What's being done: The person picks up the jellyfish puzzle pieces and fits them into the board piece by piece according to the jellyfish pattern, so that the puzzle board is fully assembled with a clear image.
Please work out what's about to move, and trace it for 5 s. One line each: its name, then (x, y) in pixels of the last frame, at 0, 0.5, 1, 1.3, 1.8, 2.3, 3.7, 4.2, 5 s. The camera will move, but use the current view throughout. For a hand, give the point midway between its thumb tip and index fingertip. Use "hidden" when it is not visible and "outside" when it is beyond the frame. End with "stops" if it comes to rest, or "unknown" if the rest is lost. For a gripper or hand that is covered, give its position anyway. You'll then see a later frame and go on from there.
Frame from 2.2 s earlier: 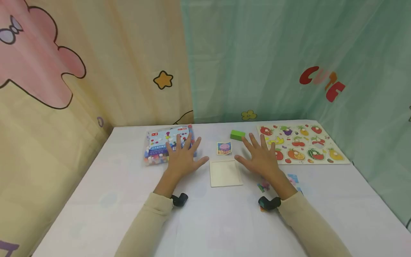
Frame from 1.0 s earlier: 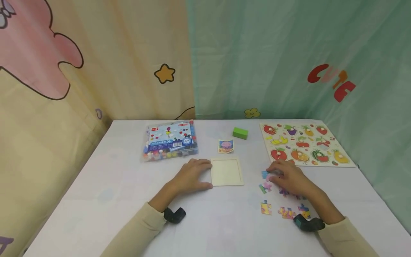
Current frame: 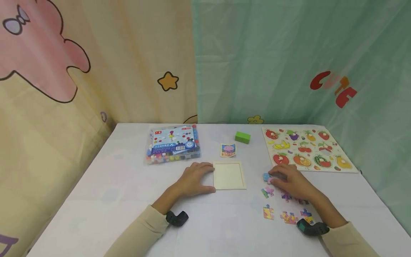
blue corner puzzle piece: (266, 177) (235, 166) (218, 167) stops
pink jellyfish head puzzle piece: hidden hidden (284, 181) (284, 181) (284, 181) (284, 181) (283, 182) (283, 181) (278, 174)
right hand: (269, 179) (237, 167) (220, 168) (220, 169) (220, 169) (220, 169) (287, 185) (286, 183) (279, 177)

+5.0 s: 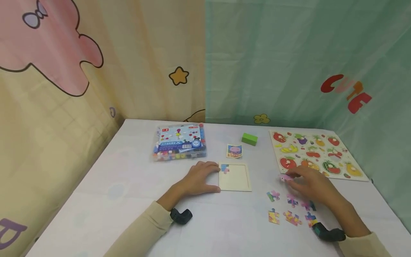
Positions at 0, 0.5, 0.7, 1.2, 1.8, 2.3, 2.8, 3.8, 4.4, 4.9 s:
pink jellyfish head puzzle piece: (285, 178) (237, 159) (231, 162) (232, 167) stops
right hand: (286, 180) (238, 162) (231, 164) (234, 168) (233, 169) (232, 169) (236, 163) (308, 192) stops

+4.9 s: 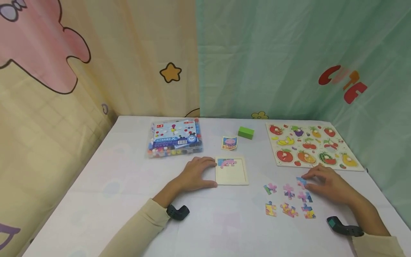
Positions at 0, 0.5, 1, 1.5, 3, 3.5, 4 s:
blue and pink corner puzzle piece: (301, 181) (301, 182) (296, 174) (257, 155) (239, 162) stops
right hand: (305, 185) (304, 185) (297, 176) (259, 158) (239, 164) stops

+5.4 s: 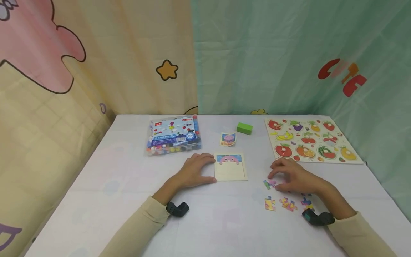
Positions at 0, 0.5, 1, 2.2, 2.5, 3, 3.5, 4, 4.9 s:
green and pink edge puzzle piece: (270, 183) (270, 183) (262, 170) (223, 165) stops
right hand: (272, 185) (271, 185) (264, 171) (224, 167) (223, 167) (223, 167) (223, 168) (223, 167) (289, 184)

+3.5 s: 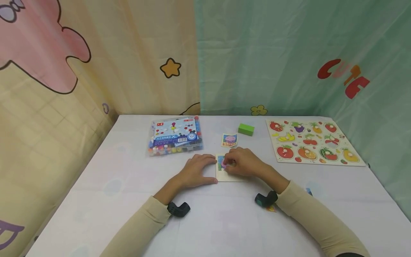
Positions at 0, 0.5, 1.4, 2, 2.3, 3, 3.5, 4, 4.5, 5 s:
pink and purple center puzzle piece: (289, 188) (289, 188) (289, 188) (289, 187) (289, 187) (276, 173) (241, 160) (232, 166) stops
right hand: (224, 169) (224, 168) (290, 186) (293, 190) (293, 190) (279, 174) (242, 161) (233, 167) stops

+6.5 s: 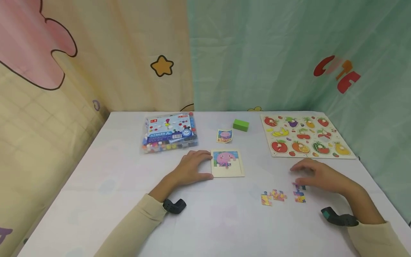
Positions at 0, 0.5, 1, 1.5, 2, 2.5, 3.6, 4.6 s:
pink and dark blue edge puzzle piece: (299, 186) (299, 184) (298, 179) (265, 164) (236, 161) stops
right hand: (291, 177) (304, 188) (301, 183) (266, 166) (239, 162) (236, 163) (236, 163) (270, 187)

